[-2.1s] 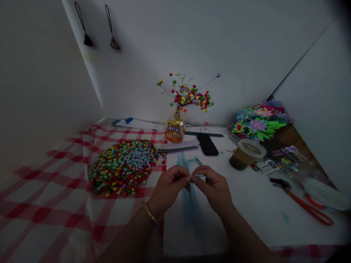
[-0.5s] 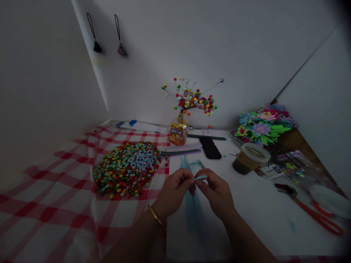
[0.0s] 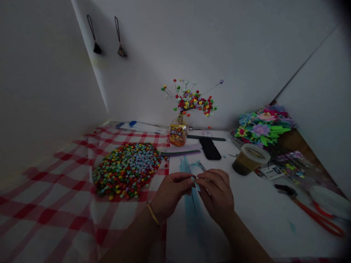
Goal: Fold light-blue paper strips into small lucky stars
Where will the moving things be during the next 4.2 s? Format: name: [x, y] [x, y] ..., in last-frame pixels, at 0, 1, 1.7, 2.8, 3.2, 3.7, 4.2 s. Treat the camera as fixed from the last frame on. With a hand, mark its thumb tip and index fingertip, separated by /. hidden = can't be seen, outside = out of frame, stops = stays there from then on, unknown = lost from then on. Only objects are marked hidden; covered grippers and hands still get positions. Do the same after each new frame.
left hand: [195, 180]/[195, 178] [200, 189]/[199, 182] [200, 190]/[199, 181] [196, 184]/[194, 177] [196, 184]/[196, 177] [195, 181]/[195, 175] [193, 181]/[194, 174]
right hand: [201, 183]/[195, 182] [202, 184]/[204, 190] [201, 185]/[205, 189] [198, 185]/[199, 180] [200, 184]/[195, 180] stops

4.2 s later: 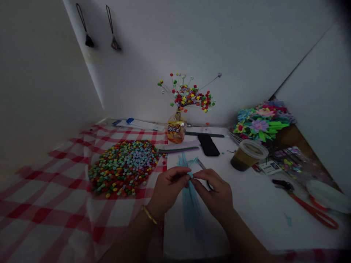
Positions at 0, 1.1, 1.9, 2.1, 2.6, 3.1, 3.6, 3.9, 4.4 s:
partly folded light-blue paper star: [190, 175] [193, 180] [194, 183] stops
left hand: [191, 177]/[191, 170] [194, 186]/[196, 177] [191, 184]/[192, 186] [190, 185]/[191, 188] [186, 182]/[187, 184] [189, 183]/[188, 185] [190, 184]/[188, 185] [190, 185]/[188, 185] [187, 183]/[185, 185]
right hand: [194, 180]/[192, 177] [195, 181]/[198, 181] [196, 185]/[198, 184] [196, 186]/[197, 185] [193, 185]/[191, 176] [194, 186]/[193, 180] stops

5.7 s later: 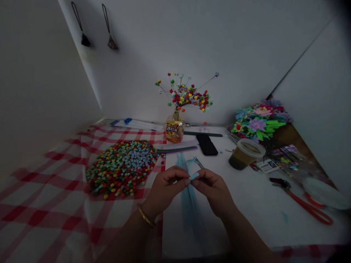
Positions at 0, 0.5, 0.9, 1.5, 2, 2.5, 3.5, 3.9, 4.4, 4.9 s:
left hand: [191, 181]/[190, 181] [195, 183]/[190, 181] [192, 182]/[190, 179] [191, 177]/[189, 179] [195, 181]/[190, 179] [192, 180]/[187, 178] [192, 181]/[192, 178] [188, 177]/[188, 173] [193, 185]/[192, 179] [194, 184]/[192, 179]
right hand: [192, 182]/[195, 180] [195, 178]/[195, 181] [195, 178]/[196, 183] [193, 177]/[193, 181] [194, 177]/[194, 181] [193, 179]/[192, 175] [196, 181]/[193, 183] [198, 186]/[197, 184] [197, 185]/[194, 188] [197, 183]/[198, 184]

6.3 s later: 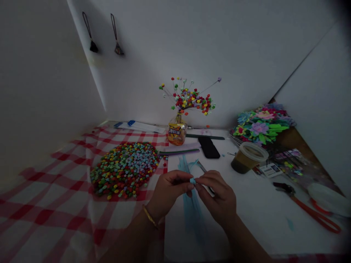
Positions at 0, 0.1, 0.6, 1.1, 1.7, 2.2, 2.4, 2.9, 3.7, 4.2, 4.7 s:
partly folded light-blue paper star: [192, 180] [192, 181] [195, 185] [195, 187] [196, 190] [196, 190] [197, 189] [195, 187] [196, 190] [193, 186] [195, 187]
left hand: [196, 186]/[193, 179] [197, 187]/[193, 180] [196, 189]/[195, 182] [197, 192]/[196, 184] [199, 196]/[198, 187] [199, 197]/[199, 187] [199, 198]/[198, 187] [197, 192]/[196, 184] [200, 197]/[200, 187] [196, 191]/[196, 183] [193, 186]/[198, 188]
right hand: [198, 185]/[194, 181] [198, 185]/[194, 183] [198, 187]/[199, 187] [198, 189]/[199, 190] [197, 193]/[200, 194] [198, 193]/[200, 194] [199, 192]/[200, 194] [199, 189]/[196, 191] [198, 191]/[197, 193] [196, 188]/[198, 187] [194, 193]/[191, 182]

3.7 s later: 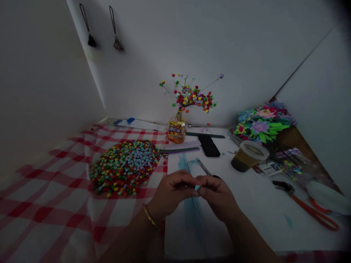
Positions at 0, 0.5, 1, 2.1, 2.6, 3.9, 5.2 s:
left hand: [200, 195]/[200, 185] [196, 189]/[197, 181] [194, 184]/[199, 186] [192, 187]/[194, 187] [191, 186]/[193, 185] [193, 185]/[193, 184] [195, 185]/[194, 181]
right hand: [198, 189]/[198, 191] [197, 186]/[198, 185] [194, 191]/[191, 180] [197, 190]/[194, 181] [196, 188]/[191, 181] [195, 188]/[191, 179] [196, 183]/[197, 187]

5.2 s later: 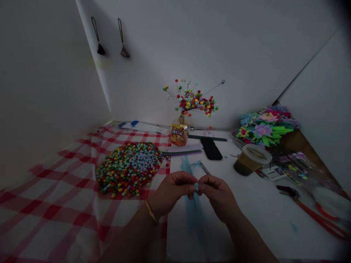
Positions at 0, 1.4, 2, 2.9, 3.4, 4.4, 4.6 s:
left hand: [197, 188]/[196, 184] [199, 193]/[199, 187] [199, 192]/[197, 185] [199, 191]/[200, 187] [201, 195]/[200, 188] [202, 197]/[201, 191] [198, 191]/[199, 190]

